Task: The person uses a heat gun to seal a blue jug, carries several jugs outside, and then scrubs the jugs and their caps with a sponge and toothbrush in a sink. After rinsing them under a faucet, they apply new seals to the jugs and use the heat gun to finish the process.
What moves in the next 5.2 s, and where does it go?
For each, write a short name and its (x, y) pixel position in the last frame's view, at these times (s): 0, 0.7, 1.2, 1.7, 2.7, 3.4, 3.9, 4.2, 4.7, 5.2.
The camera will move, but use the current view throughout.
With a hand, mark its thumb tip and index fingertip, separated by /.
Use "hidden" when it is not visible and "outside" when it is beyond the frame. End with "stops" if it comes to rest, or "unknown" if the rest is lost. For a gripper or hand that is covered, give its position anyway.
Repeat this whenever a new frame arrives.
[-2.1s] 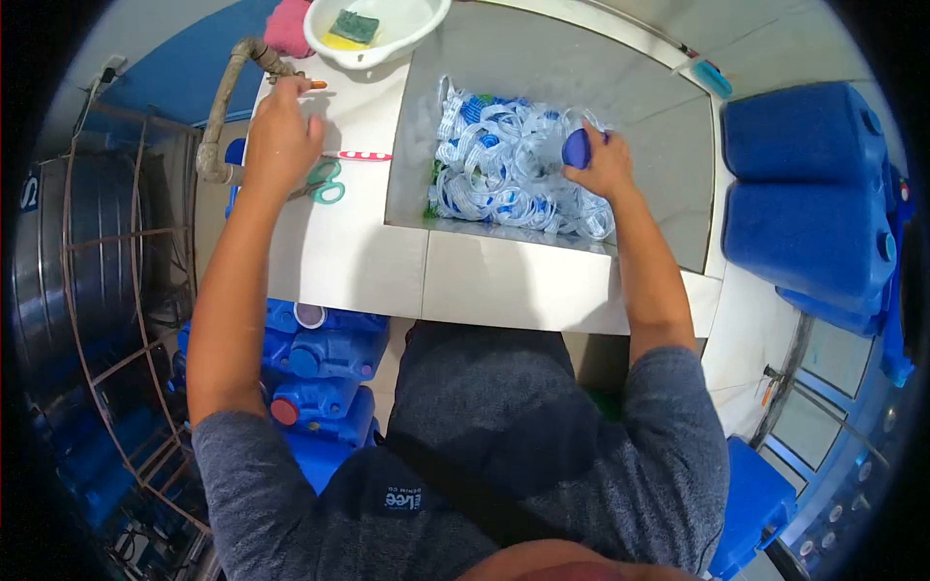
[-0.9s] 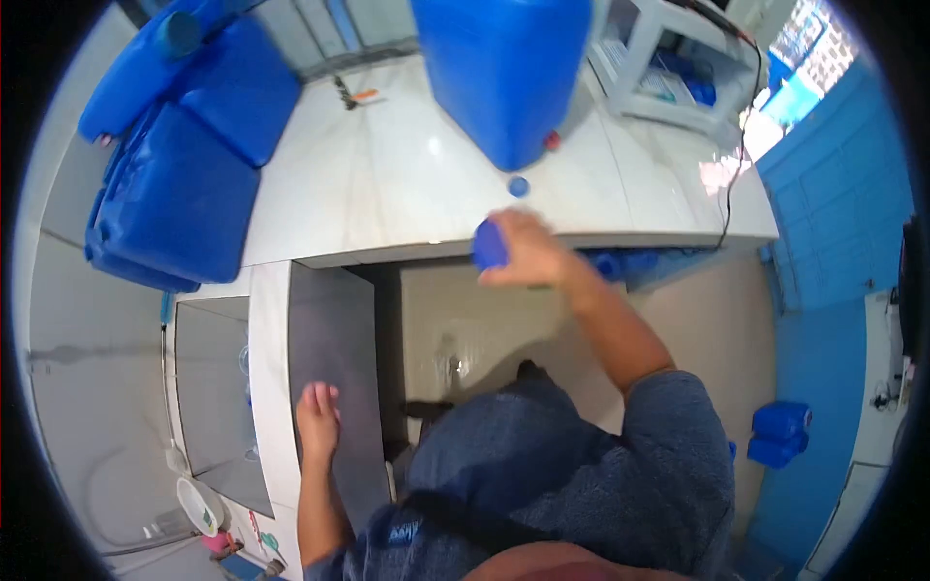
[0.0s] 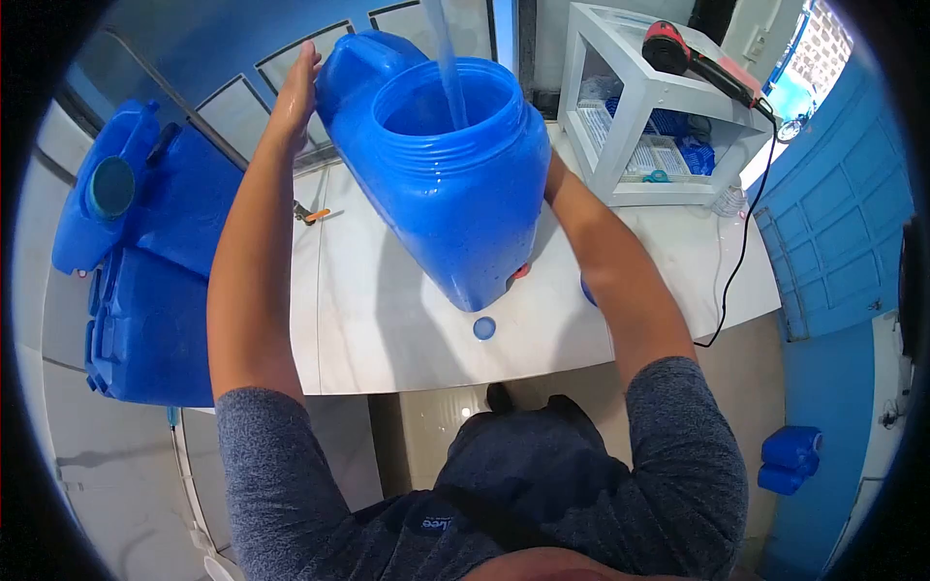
clear printed shrink seal: hidden hidden hidden hidden hidden hidden (672, 161) (634, 243) (643, 248) (649, 256)
left hand: (311, 48)/(323, 59) (306, 97)/(323, 105) (392, 216)/(386, 214) (406, 275)/(402, 278) (505, 345)/(487, 319) (523, 333)/(512, 309) (611, 288)/(595, 258) (632, 246)/(628, 241) (619, 246)/(622, 257) (648, 257)/(638, 240)
right hand: (500, 161)/(499, 148) (493, 179)/(490, 158) (621, 270)/(614, 250) (624, 257)/(617, 255) (668, 160)/(668, 145) (667, 159)/(668, 145) (679, 168)/(679, 153) (653, 249)/(656, 231) (657, 256)/(661, 245) (664, 250)/(649, 253)

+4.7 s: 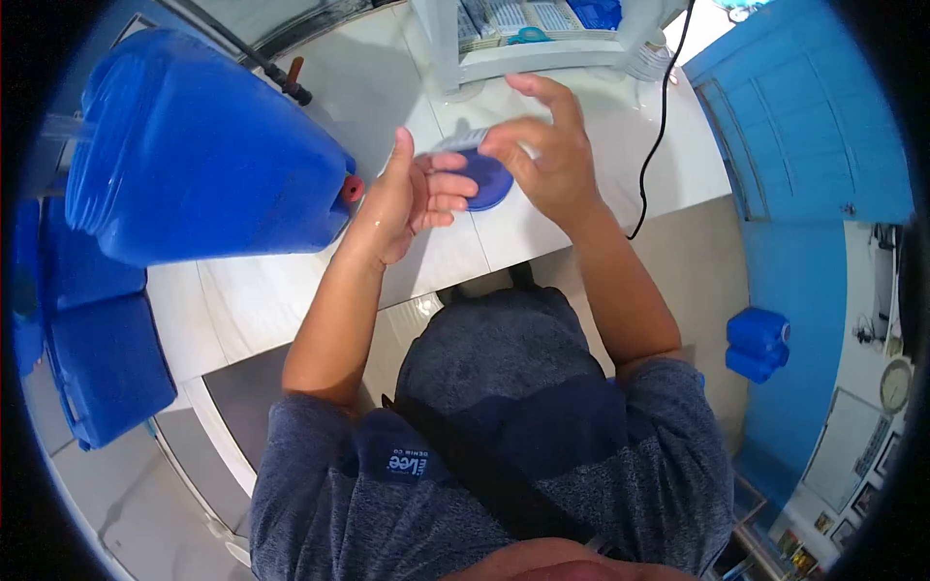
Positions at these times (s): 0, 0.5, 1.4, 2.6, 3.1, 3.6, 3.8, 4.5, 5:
clear printed shrink seal: (459, 141) (480, 150) (443, 187) (357, 189) (353, 190) stops
red and black heat gun: outside outside outside outside (474, 105) (457, 98) (476, 109) (586, 36) hidden
left hand: (429, 144)/(449, 153) (466, 153)/(458, 130) (402, 197)/(411, 191) (371, 186)/(334, 207) (367, 190)/(336, 201) (366, 184)/(334, 200) (372, 195)/(338, 208) (368, 250)/(346, 236) (331, 283)/(314, 264)
right hand: (486, 147)/(492, 131) (492, 139)/(477, 145) (442, 176)/(444, 150) (715, 29)/outside (519, 150)/(500, 144) (499, 142)/(478, 134) (518, 146)/(495, 139) (626, 105)/(568, 75) outside

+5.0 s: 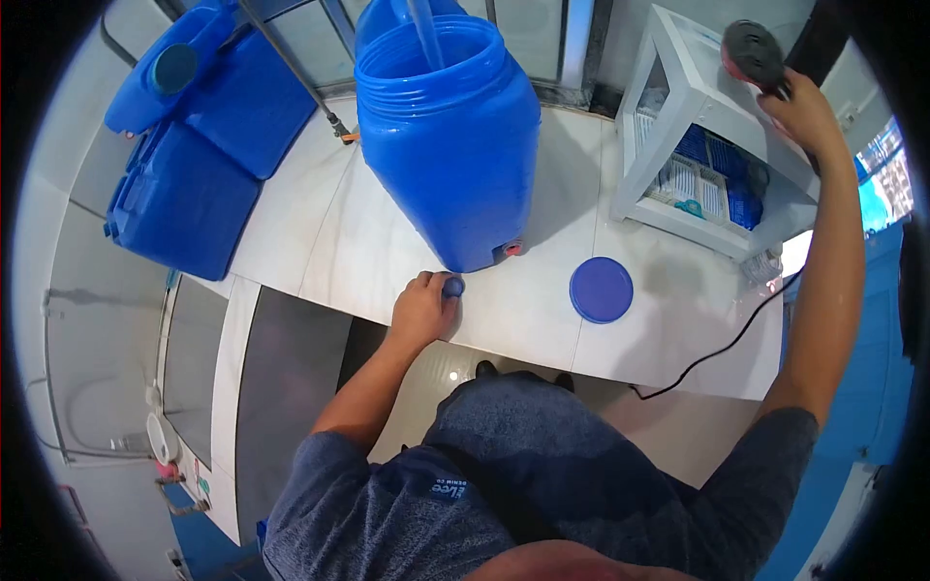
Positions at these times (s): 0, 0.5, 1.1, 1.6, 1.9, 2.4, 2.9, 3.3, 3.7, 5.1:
blue wide-mouth water jug: (448, 142) (448, 142) (446, 138) (454, 141) (450, 139) (442, 136) (447, 133) (410, 157) (432, 176) (432, 176)
small blue cap: (453, 286) (453, 286) (453, 286) (453, 286) (453, 286) (434, 280) (371, 270) (289, 256) (474, 376) (415, 189)
red and black heat gun: (756, 58) (737, 73) stops
left hand: (451, 301)/(449, 278) (342, 145)/(335, 119) (446, 4)/(424, 7) (428, 1)/(416, 11) unknown
right hand: (766, 97)/(771, 78) (578, 83)/(574, 60) (528, 137)/(527, 126) (534, 149)/(539, 139) unknown

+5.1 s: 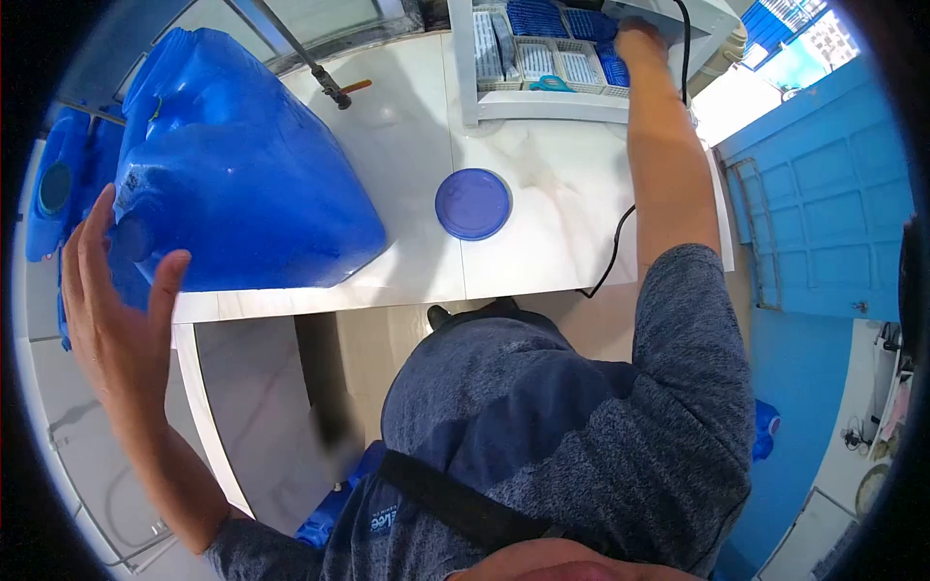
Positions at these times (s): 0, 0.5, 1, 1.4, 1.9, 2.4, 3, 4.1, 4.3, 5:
blue printed shrink seal: hidden hidden (481, 91) (502, 163) (539, 169) (420, 224) (99, 297) (122, 262) (78, 298) (531, 33)
left hand: (148, 251)/(125, 198) (236, 324)/(189, 285) (392, 191)/(401, 162) (486, 163)/(489, 146) (496, 160)/(482, 140) (390, 209)/(373, 213) (93, 304)/(92, 288) (120, 262)/(113, 242) (92, 296)/(74, 273) (151, 269)/(123, 209)
right hand: (623, 32)/(624, 24) (611, 56)/(613, 57) (504, 96)/(494, 73) (516, 175)/(509, 148) (539, 157)/(542, 158) (416, 207)/(426, 204) outside outside outside (518, 49)/(539, 50)

